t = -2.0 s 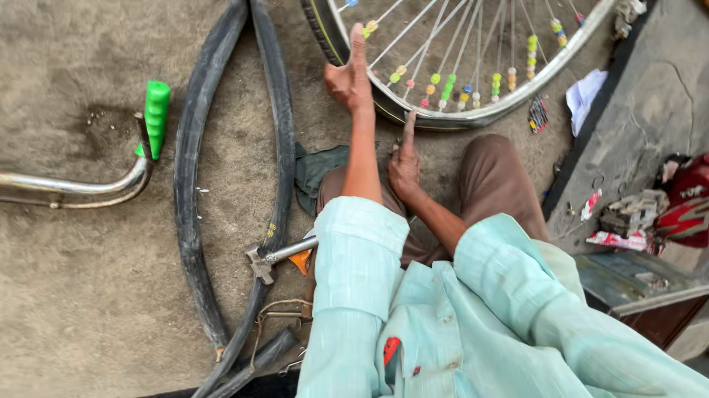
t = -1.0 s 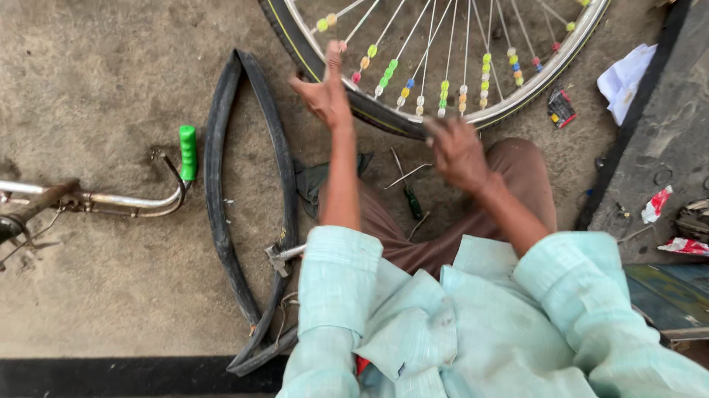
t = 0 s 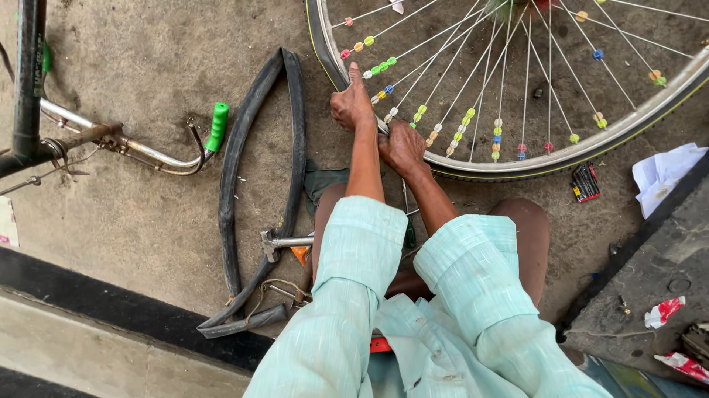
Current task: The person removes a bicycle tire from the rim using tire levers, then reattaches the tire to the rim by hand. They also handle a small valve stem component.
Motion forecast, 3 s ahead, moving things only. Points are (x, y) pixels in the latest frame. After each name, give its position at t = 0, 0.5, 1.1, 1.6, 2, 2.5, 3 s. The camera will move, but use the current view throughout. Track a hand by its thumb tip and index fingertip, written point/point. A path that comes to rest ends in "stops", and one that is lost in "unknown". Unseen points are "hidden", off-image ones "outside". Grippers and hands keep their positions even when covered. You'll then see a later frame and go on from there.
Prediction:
bicycle wheel with black tire and colorful spoke beads: (521, 33) outside outside outside outside outside outside
left hand: (354, 62)/(352, 95) (356, 67)/(359, 87) (356, 43)/(335, 53) (348, 19)/(330, 31) (350, 25)/(336, 30) (355, 28)/(351, 32) (342, 0)/(350, 13)
right hand: (381, 137)/(392, 134) (378, 132)/(392, 130) (354, 102)/(363, 70) (346, 102)/(367, 70) (352, 85)/(363, 86) (356, 91)/(366, 88) (348, 104)/(370, 72)

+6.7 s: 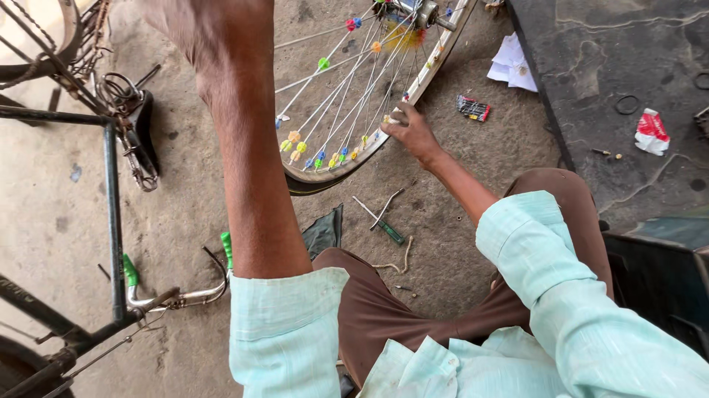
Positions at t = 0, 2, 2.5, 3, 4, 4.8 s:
bicycle wheel with black tire and colorful spoke beads: (371, 44) (335, 88) (347, 96) (340, 91) (345, 107) (345, 100)
right hand: (384, 124)/(400, 101) (364, 148)/(391, 118) (360, 144)/(376, 125) (346, 154)/(355, 124) (304, 156)/(296, 161) (301, 211)/(290, 141)

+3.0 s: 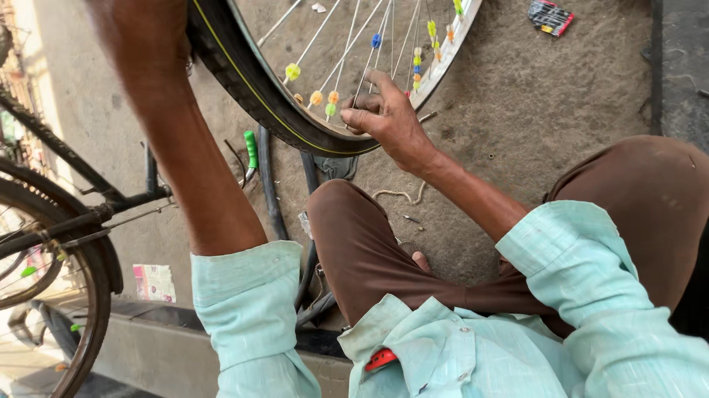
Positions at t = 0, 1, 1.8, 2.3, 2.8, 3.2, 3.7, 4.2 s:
bicycle wheel with black tire and colorful spoke beads: (343, 39) (346, 60) (340, 55) (337, 43) (337, 42) (332, 44) (335, 53) (336, 60)
left hand: outside (276, 99)/(270, 97) (256, 71)/(255, 89) (246, 67)/(251, 86) (261, 73)/(259, 87) (256, 76)/(259, 97) (260, 84)/(261, 100) (260, 84)/(261, 102)
right hand: (352, 116)/(370, 76) (297, 120)/(291, 124) (287, 186)/(280, 102) (290, 113)/(272, 99) (289, 115)/(284, 114) (287, 119)/(282, 119) (305, 84)/(290, 62) (304, 91)/(277, 83)

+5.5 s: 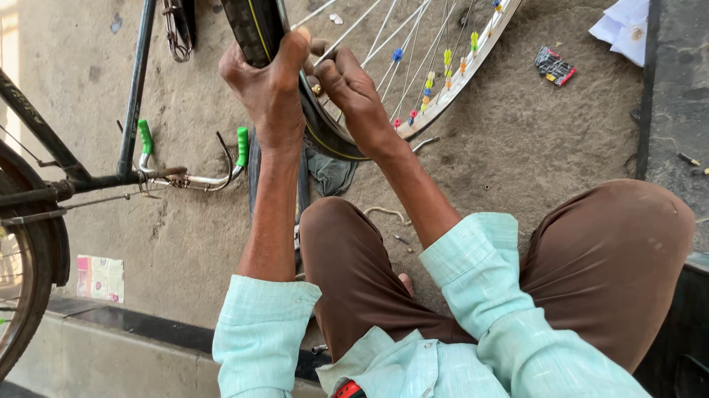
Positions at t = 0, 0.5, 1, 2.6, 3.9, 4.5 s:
bicycle wheel with black tire and colorful spoke beads: (388, 31) (386, 16) outside outside outside outside
small brass valve pin: (688, 159) (688, 159) (688, 159) (688, 159) hidden (367, 44)
left hand: (301, 33)/(299, 46) (298, 26)/(295, 47) (294, 24)/(294, 45) (234, 71)/(236, 79) (488, 77)/(497, 82) (431, 16)/outside
right hand: (331, 63)/(314, 45) (318, 83)/(315, 35) (316, 72)/(309, 43) outside outside outside

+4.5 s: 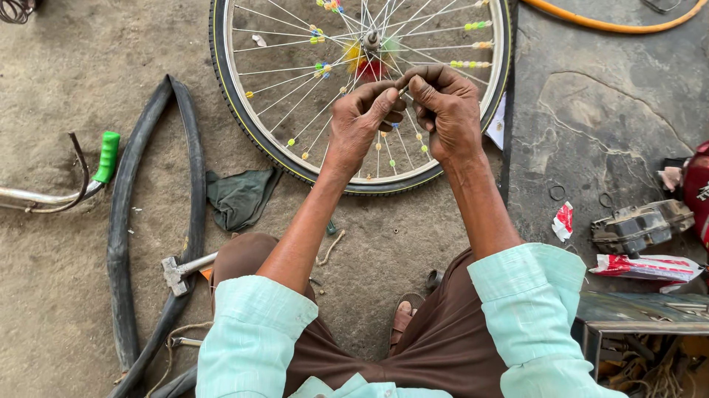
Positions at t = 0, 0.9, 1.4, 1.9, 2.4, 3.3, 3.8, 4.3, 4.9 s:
small brass valve pin: (402, 92) (408, 111) (410, 108) (413, 115) (457, 202) (438, 138) hidden hidden hidden
left hand: (392, 93)/(399, 88) (411, 116)/(401, 125) (408, 107)/(412, 125) (416, 122)/(407, 133) (455, 179)/(438, 180) (436, 148)/(432, 144) outside (446, 347)/(463, 337) (456, 349)/(473, 338)
right hand: (417, 77)/(414, 71) (414, 88)/(413, 92) (414, 94)/(414, 97) (415, 101)/(416, 99) (500, 75)/(497, 73) (521, 63)/(522, 74) unknown

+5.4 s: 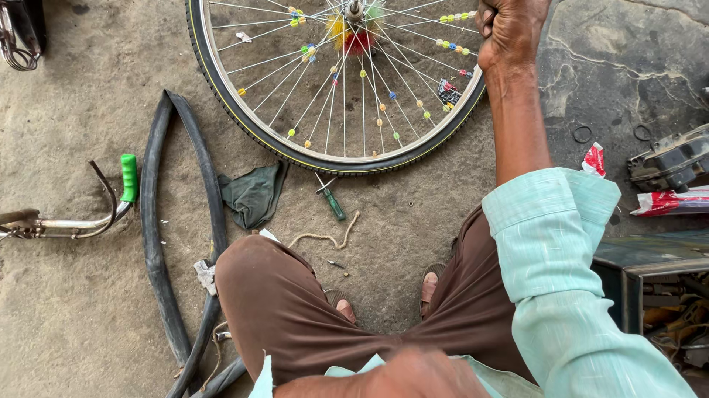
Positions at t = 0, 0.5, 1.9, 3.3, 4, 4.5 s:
small brass valve pin: hidden (333, 110) (318, 88) (336, 92) (341, 92) (346, 94)
small black rubber valve sleeve: hidden (390, 99) hidden (344, 87) (346, 91) (351, 93)
left hand: (452, 310)/(466, 298) (327, 124)/(328, 107) (314, 99)/(312, 83) (329, 107)/(328, 90) (340, 104)/(335, 87) (344, 103)/(343, 93)
right hand: outside (396, 85)/(396, 82) (479, 369)/(505, 354) (352, 87)/(355, 63) (351, 84)/(352, 65) (359, 90)/(360, 89)

